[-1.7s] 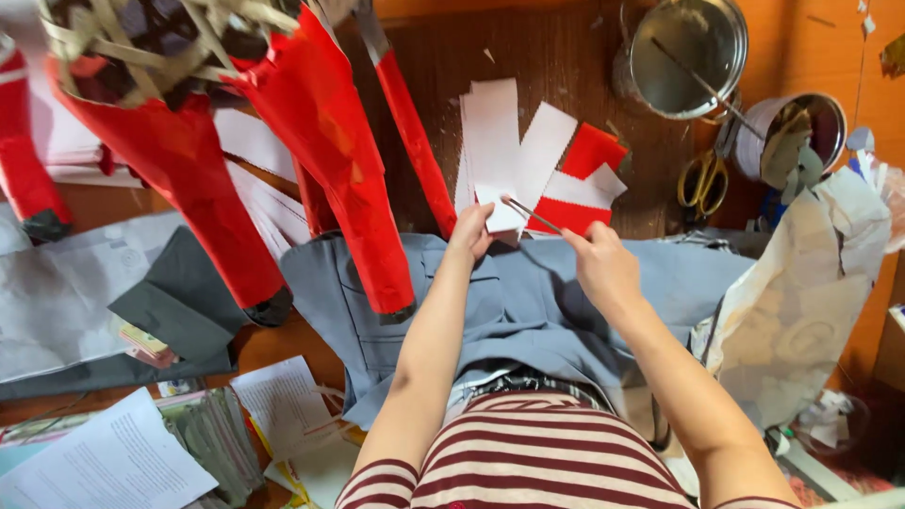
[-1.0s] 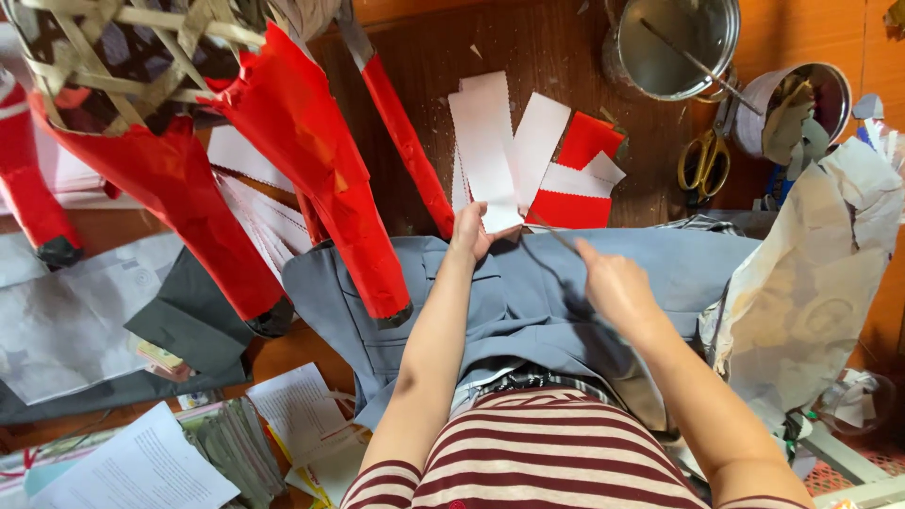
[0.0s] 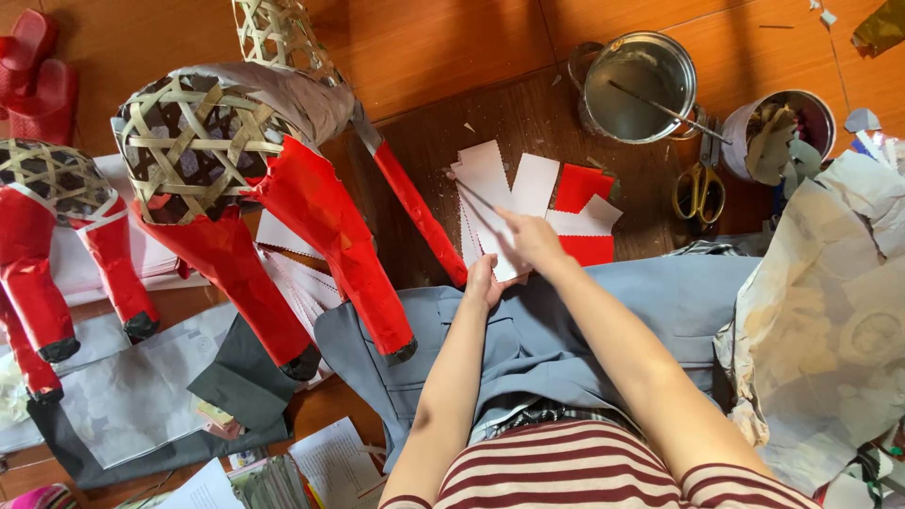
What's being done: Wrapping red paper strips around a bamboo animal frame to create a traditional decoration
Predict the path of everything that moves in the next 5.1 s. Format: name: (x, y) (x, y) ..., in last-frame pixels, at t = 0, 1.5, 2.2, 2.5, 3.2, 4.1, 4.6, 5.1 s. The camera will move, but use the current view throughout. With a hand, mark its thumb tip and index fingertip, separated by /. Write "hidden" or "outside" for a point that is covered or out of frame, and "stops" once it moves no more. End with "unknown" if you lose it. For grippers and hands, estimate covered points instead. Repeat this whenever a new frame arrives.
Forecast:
bamboo animal frame with red paper legs: (240, 163) (240, 163) (240, 163) (240, 163) (240, 163) (250, 181) (242, 195) (242, 194)
thin glue stick: (477, 195) (614, 137) stops
red paper strip with white back: (491, 216) (501, 199) (411, 346) (246, 234) (259, 212) (265, 209) (257, 226) (243, 221)
left hand: (499, 256)/(498, 255) (488, 202)/(495, 217) (361, 421)/(357, 405) (107, 334)/(159, 315) (138, 255)/(173, 257) (146, 227)/(182, 216) (148, 242)/(207, 236) (119, 230)/(188, 223)
right hand: (518, 231)/(492, 210) (547, 216)/(545, 195) (461, 307)/(454, 280) (339, 167)/(334, 175) (334, 171)/(341, 187) (323, 177)/(301, 218) (325, 205)/(298, 153) (360, 197)/(352, 169)

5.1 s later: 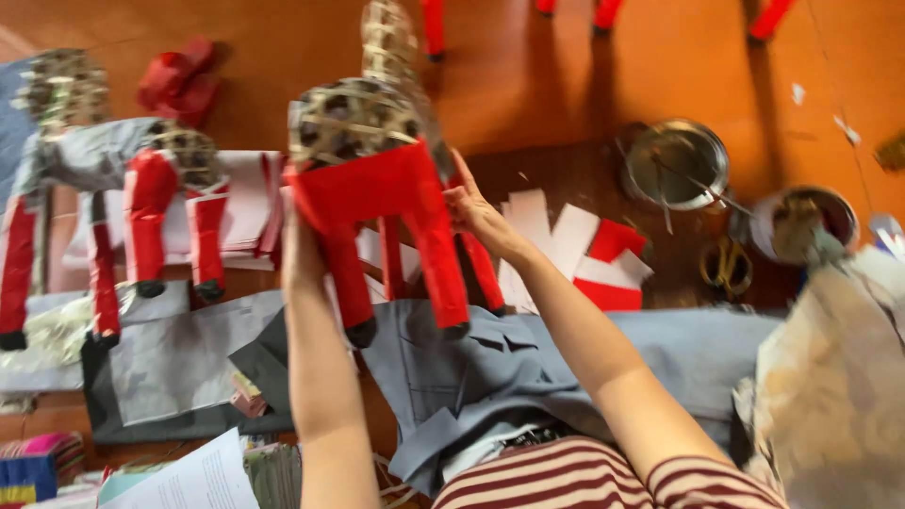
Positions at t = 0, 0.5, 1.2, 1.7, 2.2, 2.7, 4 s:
thin glue stick: (663, 195) (665, 185) (659, 202) (595, 211) (558, 239) (572, 320) (554, 233)
red paper strip with white back: (362, 184) (377, 173) stops
red paper strip with white back: (529, 226) (529, 226) (543, 241) (547, 252) (541, 253) (541, 251) (535, 257)
left hand: (287, 159)/(320, 177) (569, 296)/(569, 295) (544, 285)/(529, 272) (544, 285)/(538, 280) (543, 289)/(544, 288) (537, 290)/(538, 291) (539, 294)/(535, 296)
right hand: (455, 184)/(449, 166) (671, 210)/(675, 207) (662, 231)/(643, 233) (622, 250)/(615, 238) (594, 276)/(581, 257) (616, 353)/(601, 343) (586, 268)/(567, 245)

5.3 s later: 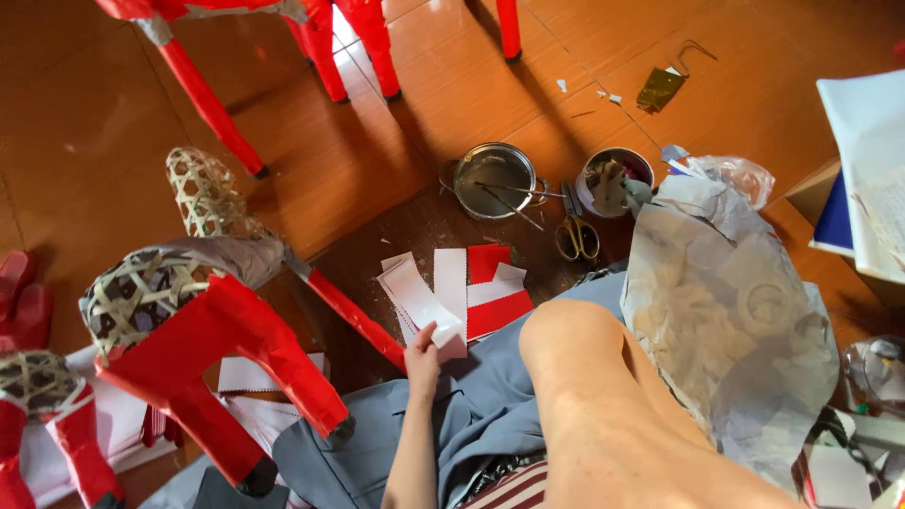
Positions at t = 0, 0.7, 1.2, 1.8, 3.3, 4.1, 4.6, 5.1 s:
thin glue stick: (512, 208) (512, 208) (512, 208) (512, 208) (512, 208) (512, 208) (512, 208) (498, 219)
red paper strip with white back: (421, 305) (413, 328) (288, 405) (140, 334) (193, 325) (200, 319) (168, 332) (155, 325)
left hand: (433, 349)/(434, 319) (404, 332)/(396, 328) (234, 425)/(241, 428) (33, 429)/outside (113, 390)/(112, 354) (123, 376)/(124, 352) (104, 416)/(141, 396) (424, 345)/(420, 339)
right hand: (512, 283)/(521, 283) (479, 439)/(519, 460) (314, 461)/(252, 395) (214, 265)/(236, 285) (236, 289)/(219, 283) (250, 297)/(240, 271) (309, 297)/(302, 272) (512, 229)/(509, 228)

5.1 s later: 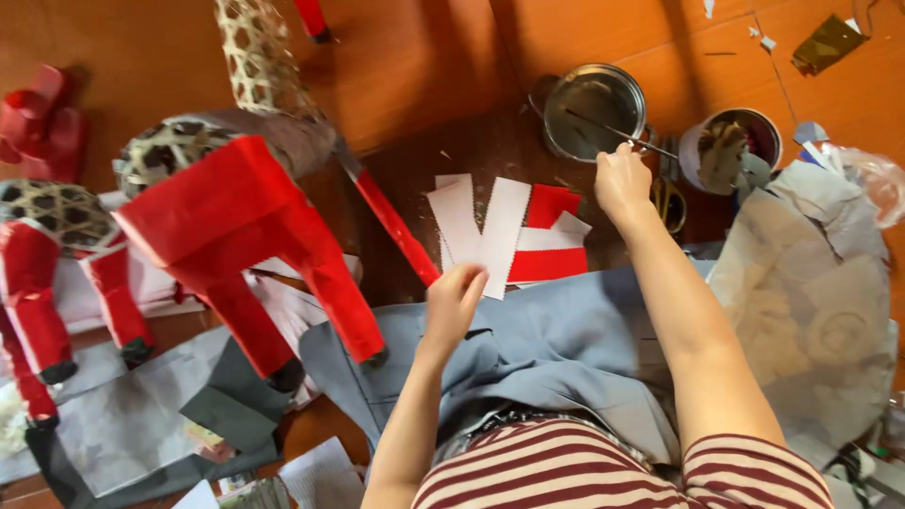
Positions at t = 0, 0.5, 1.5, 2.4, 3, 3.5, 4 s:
thin glue stick: (587, 164) (572, 163) (476, 222) (499, 234) (481, 209) hidden hidden
red paper strip with white back: (502, 235) (508, 228) (475, 228) (477, 232) (473, 237) (476, 220) (460, 254)
left hand: (480, 278)/(477, 270) (493, 261)/(482, 262) (485, 255)/(483, 258) (485, 264)/(488, 266) (482, 267)/(483, 270) (469, 230)/(483, 229) (457, 260)/(433, 237)
right hand: (605, 170)/(600, 168) (577, 187)/(569, 179) (527, 252)/(506, 232) (546, 276)/(524, 246) (525, 236)/(501, 215) (569, 191)/(564, 159) (481, 242)/(472, 245)

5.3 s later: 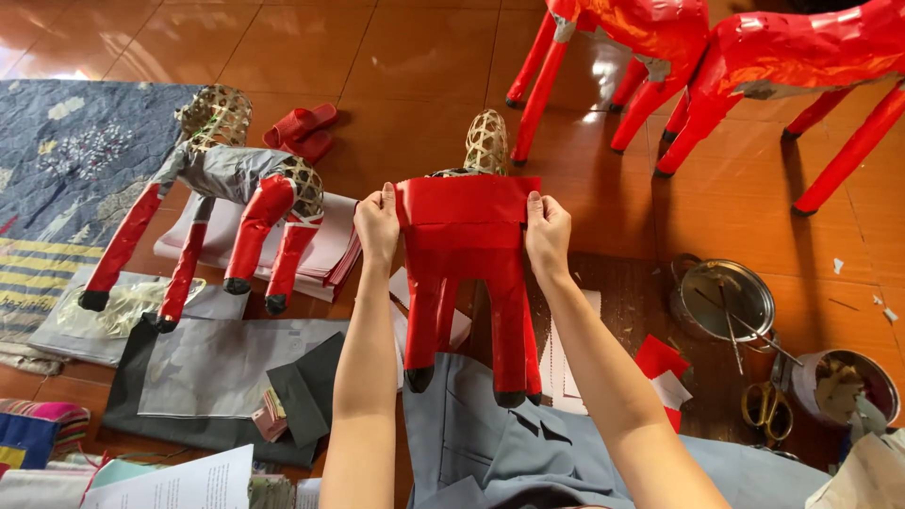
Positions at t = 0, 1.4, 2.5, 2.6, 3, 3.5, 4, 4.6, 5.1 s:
bamboo animal frame with red paper legs: (467, 219) (468, 230) (480, 231) (481, 230) (477, 234) (478, 233) (470, 228) (426, 217) (562, 227)
red paper strip with white back: (467, 199) (469, 209) (485, 208) (484, 208) (479, 211) (481, 210) (474, 206) (403, 268) hidden
left hand: (388, 187)/(394, 213) (414, 207)/(406, 202) (425, 229)/(431, 210) (424, 231)/(432, 214) (417, 229)/(435, 236) (421, 225)/(437, 231) (412, 271)/(414, 257) (443, 363)/(420, 322) (533, 270)/(519, 248)
right hand: (536, 194)/(527, 217) (525, 215)/(519, 202) (539, 213)/(533, 190) (540, 215)/(532, 191) (535, 226)/(527, 200) (538, 226)/(528, 201) (545, 275)/(543, 256) (523, 395)/(524, 315) (588, 311)/(592, 292)

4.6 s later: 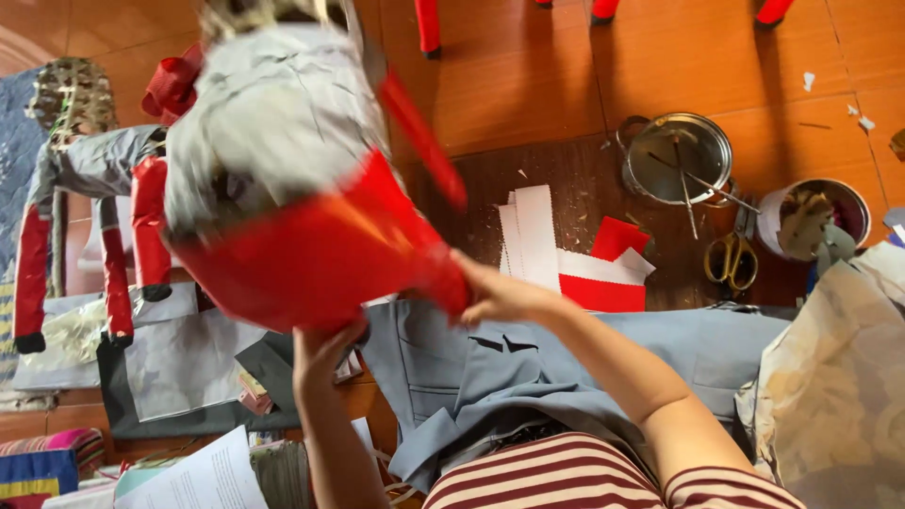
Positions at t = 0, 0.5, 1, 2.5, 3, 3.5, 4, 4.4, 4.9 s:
bamboo animal frame with red paper legs: (297, 177) (481, 130) (522, 94) (504, 102) (510, 114) (526, 119) stops
thin glue stick: (686, 188) (686, 188) (686, 188) (686, 188) (686, 188) (686, 188) (686, 188) (690, 184) (662, 196)
red paper strip with white back: (283, 247) hidden hidden (504, 218) (510, 219) (521, 225) stops
red paper strip with white back: (536, 238) (536, 238) (536, 238) (536, 238) (536, 238) (536, 238) (541, 261) (534, 273) (530, 273)
left hand: (371, 328)/(337, 291) (447, 197)/(429, 175) (441, 151)/(438, 144) (458, 223)/(446, 189) (440, 199)/(450, 171) (451, 247)/(457, 241) (533, 285)/(534, 292) (528, 298)/(517, 286) (527, 320)/(519, 283)
right hand: (458, 338)/(443, 254) (534, 215)/(535, 193) (556, 184)/(553, 176) (566, 155)/(563, 123) (576, 149)/(553, 121) (550, 278)/(550, 260) (527, 312)/(535, 301) (679, 228)/(690, 218) (689, 232)/(686, 229)

